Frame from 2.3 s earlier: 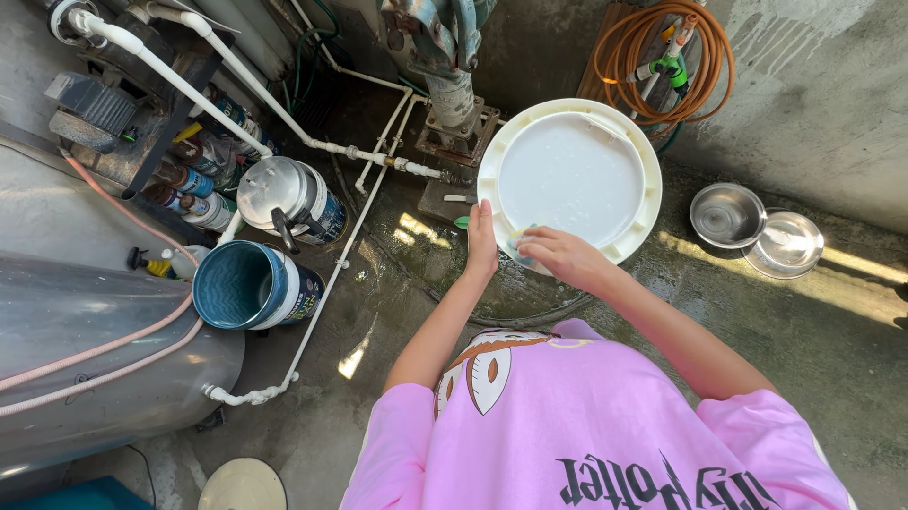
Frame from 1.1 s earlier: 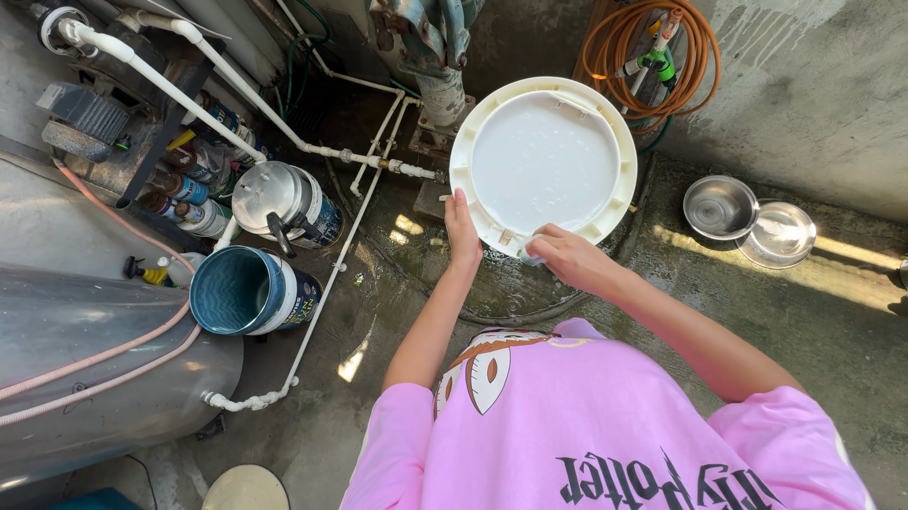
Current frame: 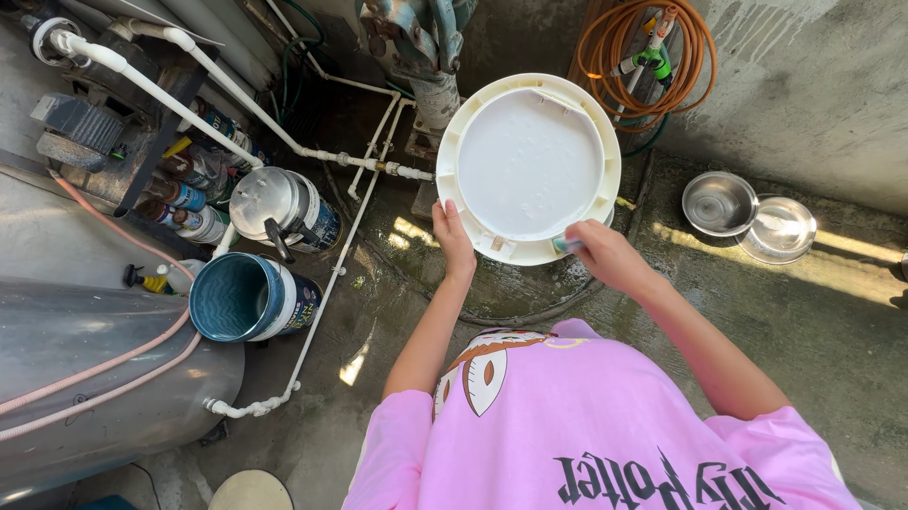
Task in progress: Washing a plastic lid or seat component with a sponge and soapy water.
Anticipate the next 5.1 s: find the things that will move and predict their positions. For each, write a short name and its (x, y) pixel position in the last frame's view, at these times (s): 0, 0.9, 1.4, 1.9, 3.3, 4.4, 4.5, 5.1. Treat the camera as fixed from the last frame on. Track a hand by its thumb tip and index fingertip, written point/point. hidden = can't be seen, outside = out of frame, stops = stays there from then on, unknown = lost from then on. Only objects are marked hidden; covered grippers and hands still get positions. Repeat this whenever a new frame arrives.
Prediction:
white round plastic lid with hinged ring: (528, 167) (524, 181) (553, 191) (547, 209) (563, 231) (569, 220) (565, 218) (549, 207)
green and yellow sponge: (566, 244) (614, 194) (625, 178) (602, 165) (552, 166) (495, 205) (492, 204) (530, 203)
left hand: (447, 203)/(457, 200) (450, 221)/(455, 213) (477, 224)/(485, 222) (470, 189)/(480, 190) (488, 224)/(490, 212) (481, 217)/(490, 210) (481, 215)/(488, 210) (463, 211)/(474, 210)
right hand: (575, 252)/(569, 240) (614, 207)/(614, 192) (621, 189)/(622, 172) (598, 177)/(601, 156) (568, 178)/(560, 165) (514, 220)/(496, 213) (510, 224)/(491, 214) (538, 230)/(526, 216)

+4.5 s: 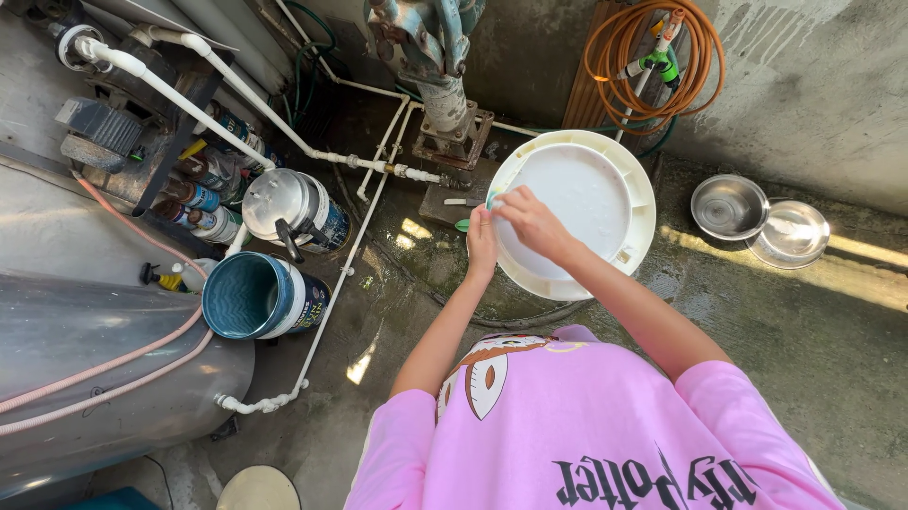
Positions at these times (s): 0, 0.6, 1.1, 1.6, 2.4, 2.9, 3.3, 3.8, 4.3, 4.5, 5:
white round plastic lid with hinged ring: (570, 213) (554, 202) (558, 204) (557, 205) (538, 194) (547, 195) (541, 189) (546, 194) (538, 207) (540, 211) (526, 209)
green and yellow sponge: (495, 200) (534, 198) (529, 188) (536, 193) (521, 242) (530, 202) (554, 238) (549, 228) (548, 212) (547, 221) (583, 187)
left hand: (485, 211)/(493, 206) (467, 207)/(479, 206) (472, 210)/(484, 212) (473, 210)/(483, 211) (460, 210)/(470, 210) (468, 206)/(477, 207) (455, 200)/(467, 198) (465, 199)/(482, 205) (520, 240)/(518, 226) (519, 247)/(516, 234) (505, 242)/(494, 231)
right hand: (513, 219)/(494, 209) (542, 225)/(529, 211) (550, 206)/(530, 190) (552, 214)/(532, 196) (543, 247)/(525, 238) (552, 211)/(529, 202) (571, 248)/(553, 241) (569, 247)/(546, 228) (559, 230)/(547, 211) (551, 257)/(543, 216) (584, 202)/(572, 180)

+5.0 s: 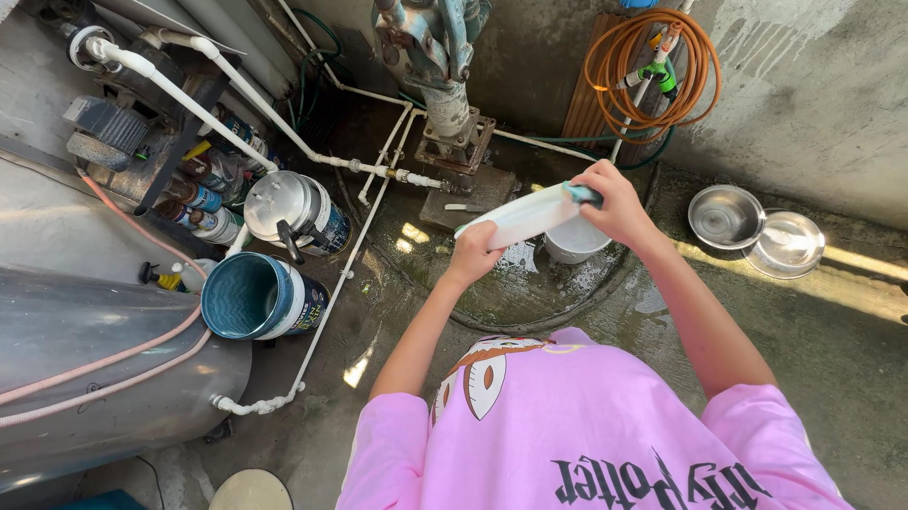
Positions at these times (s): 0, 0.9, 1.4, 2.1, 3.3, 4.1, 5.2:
white round plastic lid with hinged ring: (526, 215) (530, 215) (523, 210) (551, 203) stops
green and yellow sponge: (582, 194) (547, 205) (527, 193) (547, 156) (498, 210) (512, 210) (515, 196)
left hand: (506, 248)/(495, 238) (508, 243)/(499, 222) (519, 214)/(506, 202) (494, 200)/(501, 197) (477, 199)/(485, 197) (469, 197)/(482, 197) (475, 202)/(485, 199)
right hand: (584, 209)/(572, 187) (560, 217)/(547, 188) (541, 212)/(526, 183) (543, 180)/(542, 149) (514, 221)/(500, 193) (520, 226)/(489, 209) (525, 212)/(510, 184)

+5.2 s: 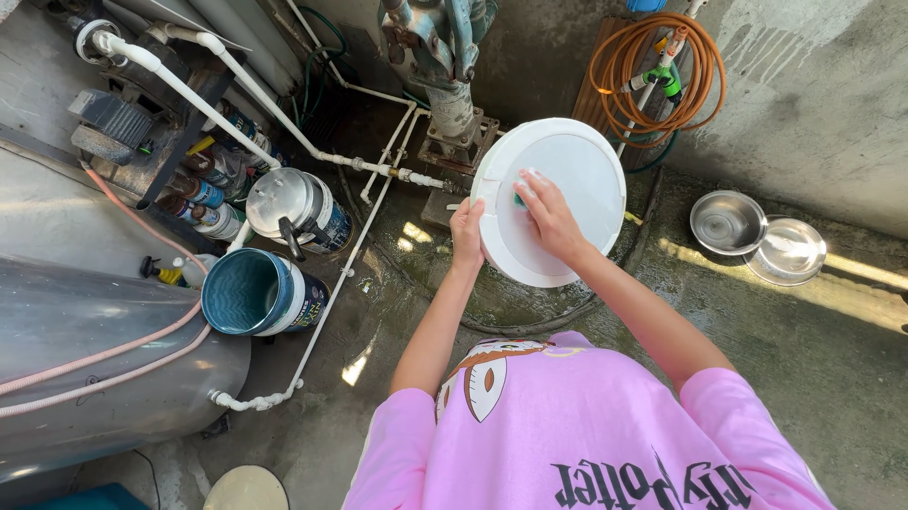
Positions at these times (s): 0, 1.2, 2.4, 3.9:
white round plastic lid with hinged ring: (549, 201) (542, 206) (516, 203) (547, 194)
green and yellow sponge: (521, 195) (508, 189) (548, 186) (556, 143)
left hand: (479, 201)/(490, 199) (491, 209)/(494, 187) (516, 192)/(511, 171) (510, 218)/(515, 195)
right hand: (530, 211)/(516, 183) (512, 209)/(502, 179) (552, 206)/(540, 184) (562, 159)/(557, 125)

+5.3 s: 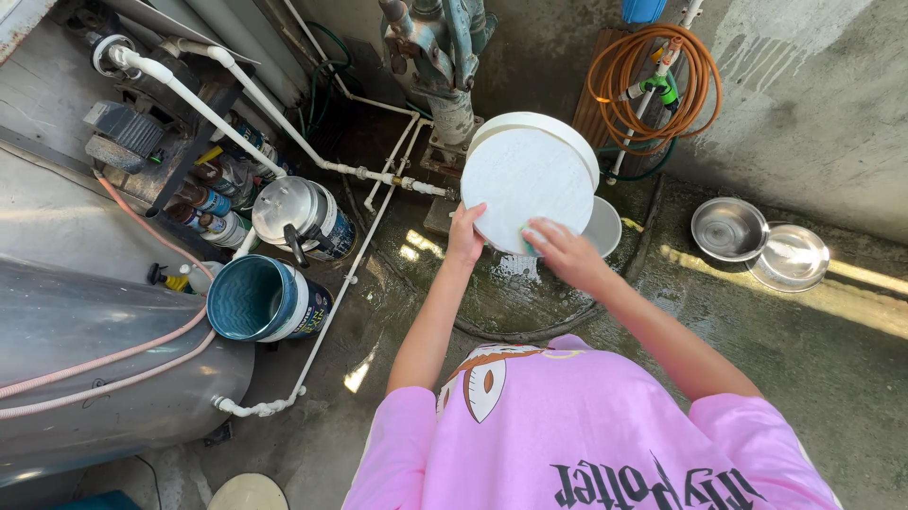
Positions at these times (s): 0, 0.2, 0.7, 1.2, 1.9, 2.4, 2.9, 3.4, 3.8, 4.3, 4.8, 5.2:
white round plastic lid with hinged ring: (528, 186) (530, 192) (551, 218) (546, 228) (552, 221) (552, 223) (561, 222) (570, 219) (560, 211) (550, 199) stops
green and yellow sponge: (533, 241) (547, 222) (565, 180) (571, 183) (501, 200) (498, 188) (512, 177) (495, 193) (541, 167) (490, 227) (489, 225) (493, 245)
left hand: (481, 206)/(483, 187) (482, 203)/(485, 188) (519, 216)/(501, 187) (493, 206)/(490, 204) (497, 206)/(497, 205) (490, 210)/(490, 208) (491, 211)/(493, 211) (483, 210)/(490, 206) (475, 209)/(482, 204) (461, 204)/(467, 203) stops
right hand: (542, 263)/(524, 232) (549, 230)/(541, 211) (564, 185)/(560, 175) (567, 188)/(575, 172) (514, 218)/(503, 194) (511, 201)/(503, 182) (521, 192)/(515, 173) (512, 214)/(499, 190) (543, 180)/(540, 160) (505, 244)/(496, 225) (504, 246)/(485, 229) (506, 259)/(490, 240)

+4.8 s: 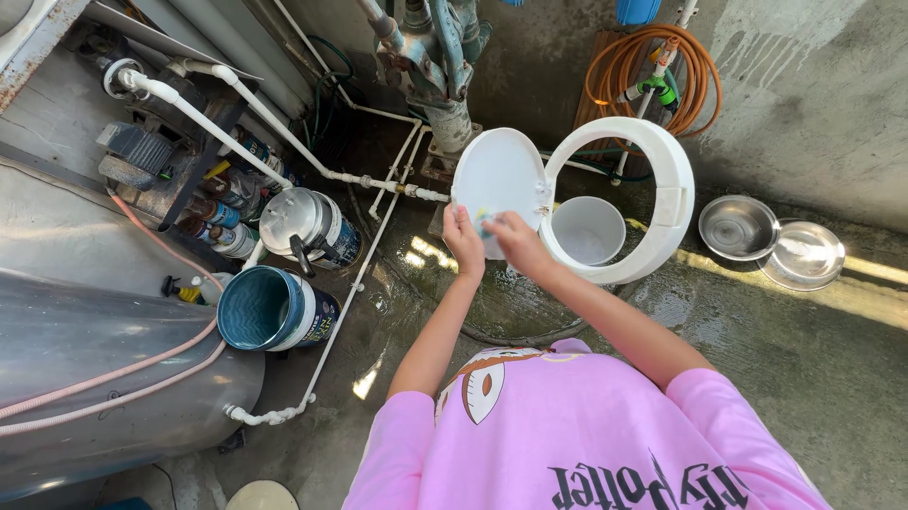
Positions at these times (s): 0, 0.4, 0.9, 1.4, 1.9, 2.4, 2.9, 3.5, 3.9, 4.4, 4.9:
green and yellow sponge: (485, 224) (490, 243) (515, 231) (532, 199) (516, 192) (520, 203) (519, 218) (508, 220) (497, 223) (531, 197) (514, 185)
left hand: (461, 207)/(466, 202) (462, 207)/(467, 203) (472, 209)/(472, 200) (476, 211)/(477, 202) (470, 211)/(473, 203) (471, 213)/(475, 205) (468, 213)/(472, 205) (468, 212)/(471, 204) (467, 213)/(471, 207) (480, 215)/(476, 206) (479, 217)/(475, 207)
right hand: (500, 244)/(480, 228) (504, 256)/(486, 238) (524, 240)/(520, 224) (536, 209)/(533, 191) (522, 204)/(518, 183) (512, 214)/(520, 186) (517, 222)/(527, 199) (518, 215)/(521, 205) (501, 230)/(501, 216) (534, 208)/(536, 186) (519, 202)/(513, 181)

